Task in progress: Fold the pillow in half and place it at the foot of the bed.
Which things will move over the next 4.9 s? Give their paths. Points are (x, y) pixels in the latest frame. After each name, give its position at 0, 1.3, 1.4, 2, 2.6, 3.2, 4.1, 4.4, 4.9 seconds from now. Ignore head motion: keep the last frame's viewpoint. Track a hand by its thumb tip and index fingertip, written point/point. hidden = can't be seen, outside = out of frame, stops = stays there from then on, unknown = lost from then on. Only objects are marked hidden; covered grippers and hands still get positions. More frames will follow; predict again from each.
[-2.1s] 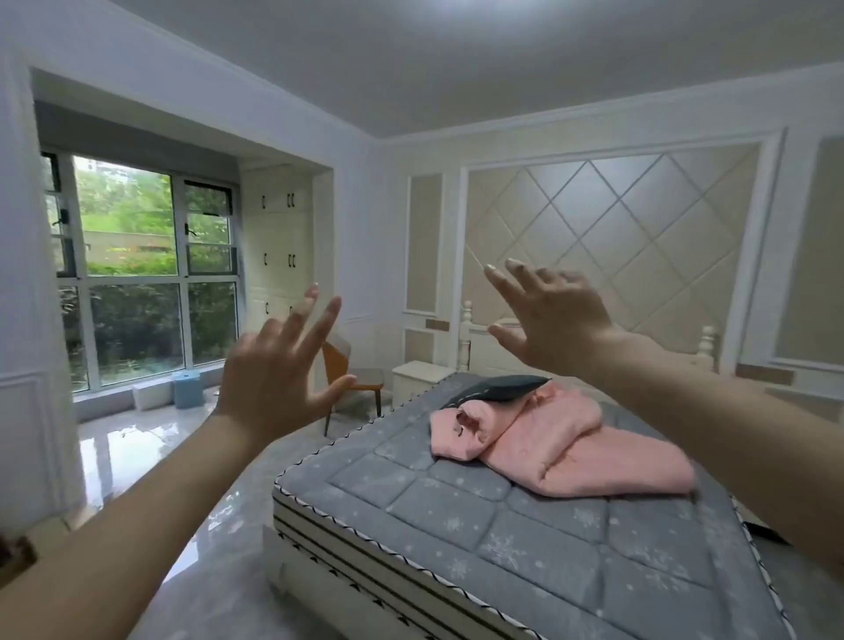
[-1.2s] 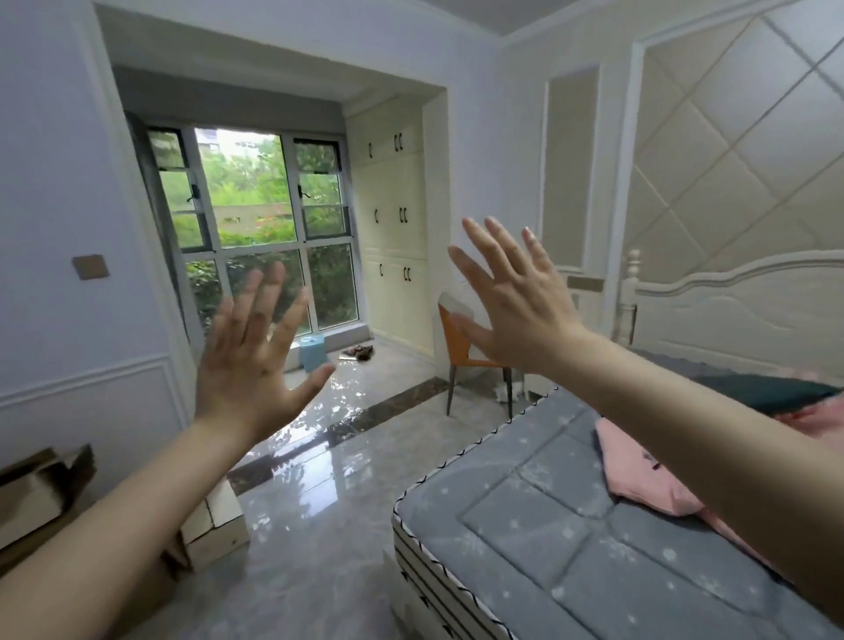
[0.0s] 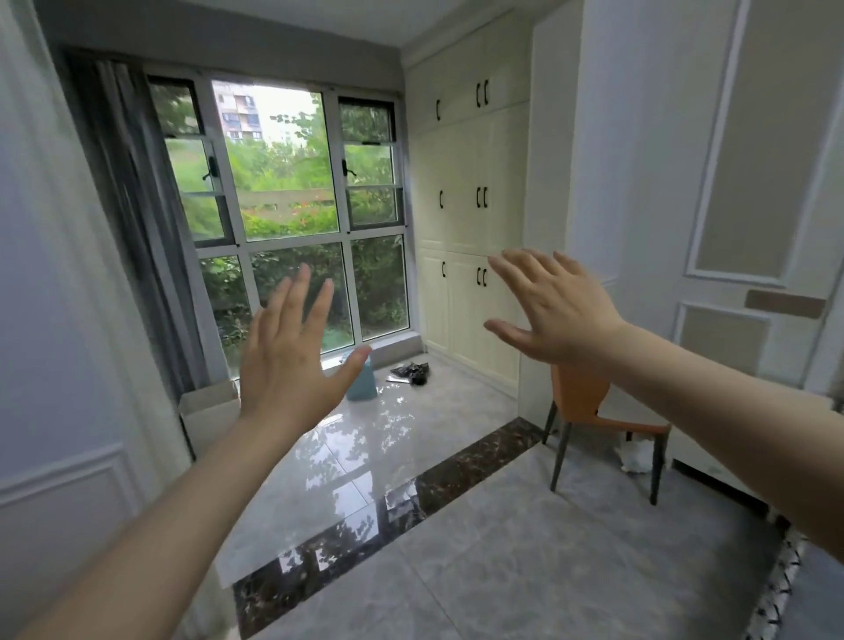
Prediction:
left hand: (364, 344)/(324, 281) (756, 269)/(766, 249) (797, 277)/(810, 258) outside outside outside outside outside outside
right hand: (488, 321)/(498, 257) outside outside outside outside outside outside outside outside

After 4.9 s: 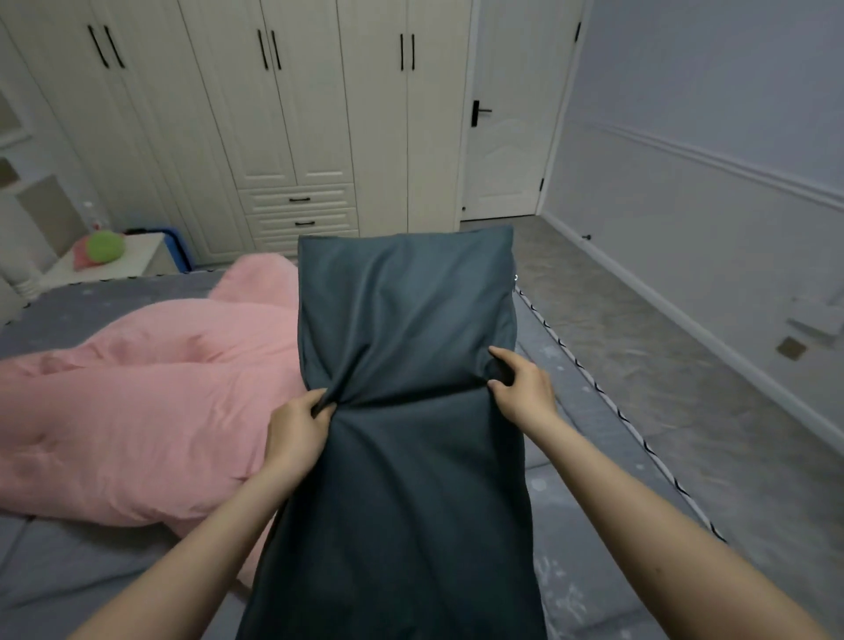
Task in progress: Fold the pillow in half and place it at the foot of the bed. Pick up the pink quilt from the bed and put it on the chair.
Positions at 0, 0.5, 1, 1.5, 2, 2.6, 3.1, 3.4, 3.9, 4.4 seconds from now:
dark green pillow: (409, 416) (567, 422) (540, 428) stops
pink quilt: (178, 402) (178, 402) (178, 402) (178, 402) (178, 402) (216, 434) (177, 431) (147, 451) (163, 548) outside
left hand: (330, 405)/(335, 393) (540, 393)/(534, 384) (507, 386)/(498, 393) (367, 403)/(346, 419) (291, 485)/(273, 501) (212, 544)/(213, 550) (241, 520)/(214, 510) (189, 510)/(168, 554) outside outside
right hand: (491, 382)/(490, 347) (678, 367)/(676, 341) (609, 404)/(609, 401) (510, 407)/(505, 396) (405, 446)/(394, 420) (329, 443)/(327, 441) (278, 424)/(280, 424) (209, 452)/(206, 459) (173, 541)/(171, 544) outside

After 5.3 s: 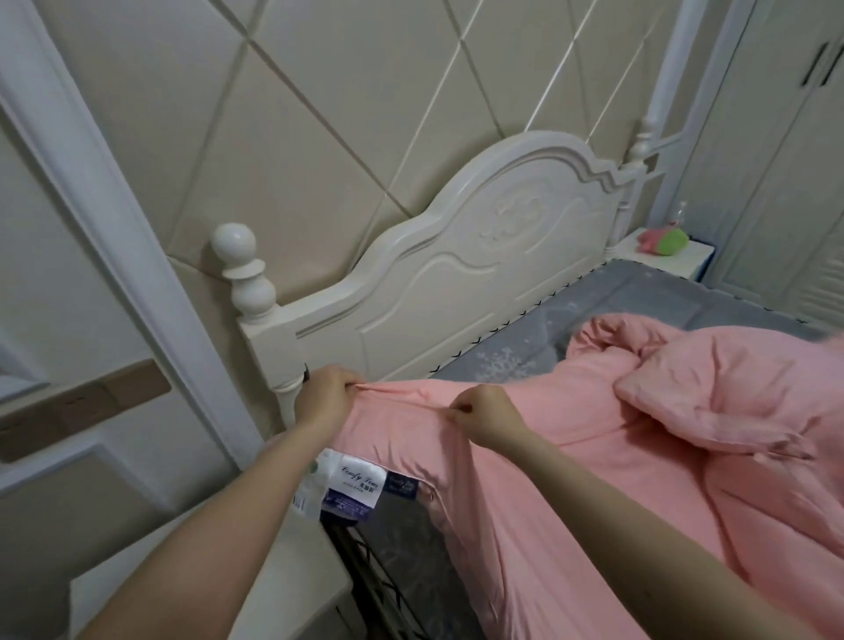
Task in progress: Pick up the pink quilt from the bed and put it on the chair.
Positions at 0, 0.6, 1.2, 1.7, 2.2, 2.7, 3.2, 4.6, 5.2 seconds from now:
pink quilt: (646, 455) (598, 429) (574, 419) (625, 431) outside outside outside outside outside
left hand: (351, 386)/(365, 382) (371, 346)/(368, 360) (361, 317)/(370, 323) (385, 332)/(402, 356) outside outside outside/(839, 506) outside outside
right hand: (453, 411)/(454, 421) (437, 396)/(440, 402) (413, 377)/(409, 383) (464, 308)/(454, 316) outside outside outside outside outside

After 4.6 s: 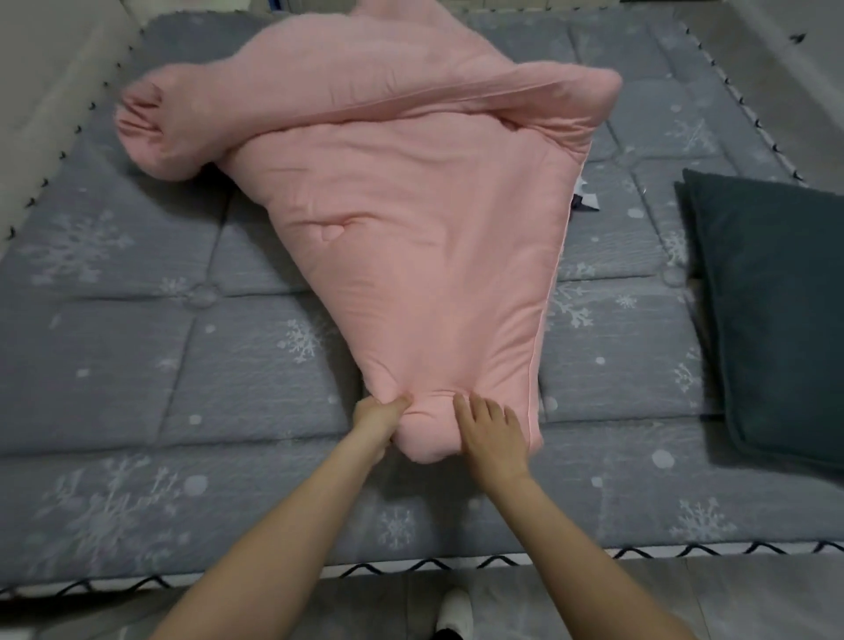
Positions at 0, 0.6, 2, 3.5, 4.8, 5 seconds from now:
pink quilt: (409, 191) (289, 196) hidden hidden outside (635, 452)
left hand: (411, 394)/(394, 400) (300, 418)/(302, 418) outside unknown
right hand: (474, 473)/(466, 419) (399, 541)/(384, 502) unknown

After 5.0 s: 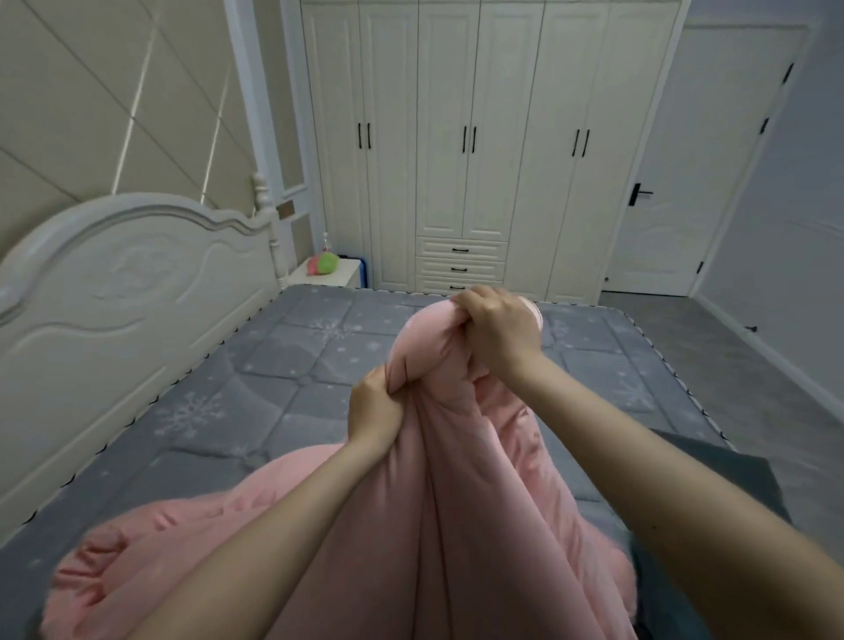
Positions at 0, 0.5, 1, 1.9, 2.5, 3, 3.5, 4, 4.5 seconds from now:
pink quilt: (415, 521) (405, 408) (410, 443) (410, 450) (398, 419) (343, 336) (135, 301) outside hidden
left hand: (399, 389)/(403, 388) (394, 317)/(389, 317) (412, 421)/(387, 392) (399, 425)/(368, 417) (383, 402)/(371, 409) (287, 318)/(279, 330) outside unknown
right hand: (475, 313)/(462, 315) (408, 419)/(416, 383) (431, 438)/(438, 441) (437, 428)/(463, 422) (433, 389)/(439, 395) (361, 279)/(368, 282) (98, 81)/(113, 85) outside unknown

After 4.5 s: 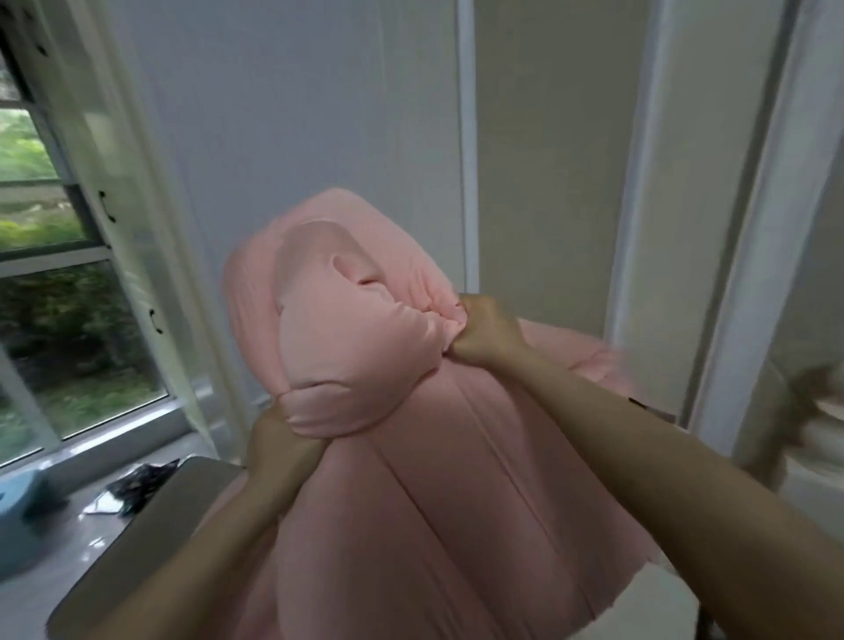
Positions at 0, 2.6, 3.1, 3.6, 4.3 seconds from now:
pink quilt: (422, 468) (274, 537) (314, 524) (358, 524) (357, 511)
left hand: (331, 405)/(324, 391) (322, 564)/(277, 533) (376, 545)/(347, 503) (418, 524)/(397, 528) (433, 508)/(416, 492)

